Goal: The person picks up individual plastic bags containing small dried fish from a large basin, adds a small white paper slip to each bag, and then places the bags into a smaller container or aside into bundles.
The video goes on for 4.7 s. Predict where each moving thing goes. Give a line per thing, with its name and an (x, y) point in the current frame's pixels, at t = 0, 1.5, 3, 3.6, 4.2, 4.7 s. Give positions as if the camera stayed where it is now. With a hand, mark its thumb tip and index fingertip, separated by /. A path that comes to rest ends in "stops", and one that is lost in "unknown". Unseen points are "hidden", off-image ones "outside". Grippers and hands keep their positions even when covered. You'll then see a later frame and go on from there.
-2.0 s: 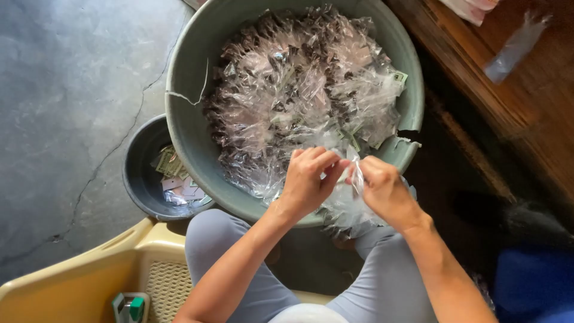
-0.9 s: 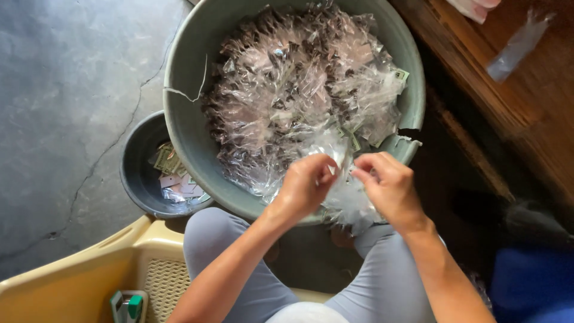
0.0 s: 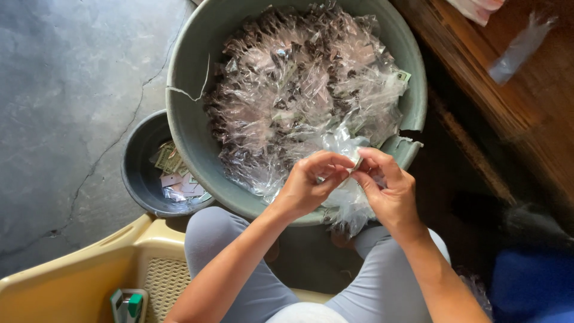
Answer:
bundle of clear bags of dried fish: (350, 188) (338, 186) (322, 204) (343, 199) (343, 184) (344, 189)
labeled clear bag of dried fish: hidden (268, 76) (332, 141) hidden hidden hidden
left hand: (349, 173)/(357, 161) (273, 107)/(276, 106) (321, 157)/(337, 144) (348, 179)/(352, 166) (311, 143)/(311, 137) (309, 131)/(306, 133)
right hand: (353, 169)/(359, 156) (382, 170)/(381, 165) (331, 155)/(329, 153) (367, 183)/(366, 171) (419, 194)/(417, 193) (393, 176)/(393, 178)

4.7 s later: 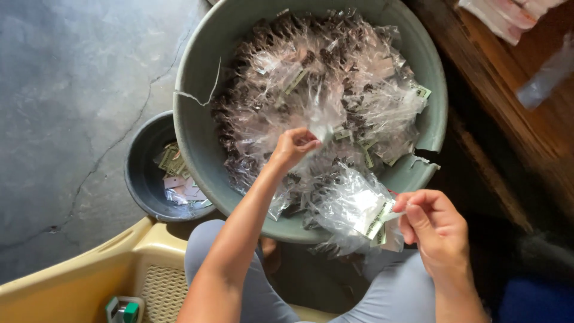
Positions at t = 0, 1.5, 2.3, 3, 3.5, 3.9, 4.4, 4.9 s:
bundle of clear bags of dried fish: (357, 214) (347, 229) (349, 200) (346, 203) (343, 219) (343, 221) (343, 225) (349, 214)
labeled clear bag of dried fish: (321, 121) (348, 170) hidden hidden hidden hidden hidden hidden
labeled clear bag of dried fish: hidden hidden (299, 110) (317, 124) (347, 171) (344, 171) (349, 168) hidden
left hand: (321, 143)/(316, 145) (341, 177)/(343, 173) (306, 115)/(306, 117) (319, 145)/(328, 133) (343, 173)/(349, 160) (343, 177)/(355, 166) (346, 178)/(343, 174) (377, 179)/(373, 159)
right hand: (412, 206)/(412, 206) (346, 177)/(342, 169) (411, 196)/(411, 192) (365, 164)/(366, 165) (361, 168)/(359, 172) (355, 169)/(353, 174) (348, 183)/(345, 172) (396, 186)/(397, 180)

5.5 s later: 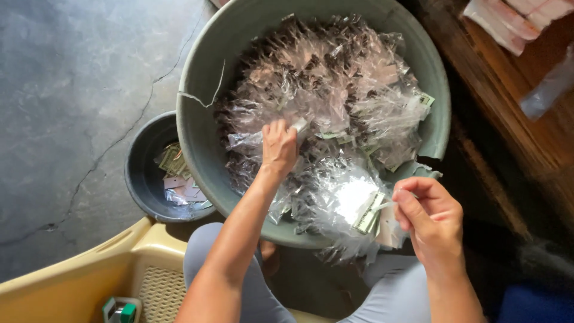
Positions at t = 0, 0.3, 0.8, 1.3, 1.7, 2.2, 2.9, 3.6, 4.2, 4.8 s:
bundle of clear bags of dried fish: (352, 208) (345, 213) (347, 231) (346, 231) (347, 231) (347, 213) (348, 205) (343, 214) (352, 232) (357, 201)
labeled clear bag of dried fish: (274, 135) (304, 121) (349, 173) (350, 172) (351, 173) hidden hidden hidden hidden hidden
labeled clear bag of dried fish: hidden hidden (260, 139) (260, 139) (260, 139) (260, 139) (255, 137) (308, 147) (358, 201) hidden
left hand: (289, 139)/(290, 137) (311, 143)/(310, 132) (345, 186)/(354, 173) (345, 184)/(356, 172) (349, 187)/(352, 186) (387, 190)/(376, 178) (257, 139)/(256, 135) (305, 160)/(308, 161) (350, 185)/(348, 184) (356, 226)/(358, 145)
right hand: (401, 194)/(402, 191) (379, 183)/(380, 180) (356, 175)/(354, 175) (358, 175)/(358, 180) (353, 189)/(348, 183) (399, 190)/(396, 186) (387, 191)/(388, 188) (356, 182)/(356, 181) (356, 186)/(350, 178) (426, 173)/(416, 176)

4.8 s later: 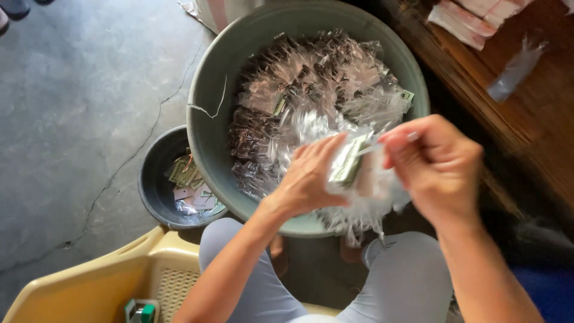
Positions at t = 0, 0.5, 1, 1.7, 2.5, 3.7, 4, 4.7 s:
bundle of clear bags of dried fish: (345, 175) (327, 171) (328, 169) (323, 168) (342, 179) (376, 192) (369, 190) (377, 200)
left hand: (349, 204)/(343, 132) (370, 162)/(376, 164) (337, 153)/(348, 156) (357, 170)/(356, 169) (354, 182)/(358, 166) (355, 193)/(354, 186) (336, 183)/(338, 181) (364, 188)/(367, 192)
right hand: (391, 135)/(387, 142) (354, 150)/(360, 142) (374, 162)/(369, 153) (367, 172)/(365, 167) (367, 183)/(366, 186) (354, 199)/(347, 195) (349, 187)/(349, 183) (356, 186)/(349, 183)

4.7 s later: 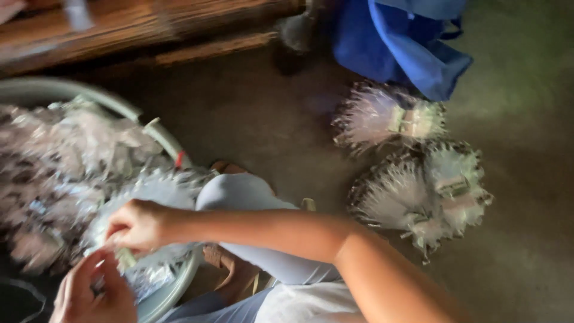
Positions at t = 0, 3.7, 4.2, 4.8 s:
clear plastic tying strip: hidden hidden outside (66, 244)
left hand: (101, 251)/(104, 253) (155, 305)/(151, 314) outside (65, 284)/(88, 285)

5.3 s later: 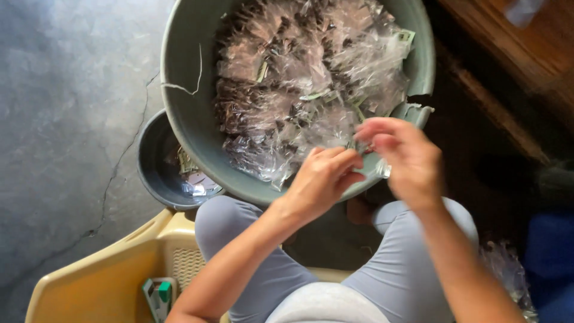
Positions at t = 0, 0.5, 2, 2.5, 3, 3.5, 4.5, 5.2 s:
clear plastic tying strip: (366, 154) (327, 175) (348, 136) (340, 142) (342, 146) (334, 140) (349, 125) (370, 129)
labeled clear bag of dried fish: hidden hidden (320, 138) (333, 139) (333, 141) (329, 142) (351, 146) (365, 133)
left hand: (358, 171)/(357, 171) (323, 173)/(316, 180) (319, 136)/(320, 131) (330, 149)/(340, 135) (335, 151)/(341, 142) (335, 149)/(334, 138) (352, 133)/(356, 126) (363, 134)/(365, 126)
right hand: (379, 140)/(368, 129) (332, 178)/(329, 172) (350, 132)/(352, 132) (341, 143)/(340, 144) (343, 148)/(343, 144) (336, 141)/(336, 140) (351, 120)/(353, 118) (373, 126)/(372, 123)

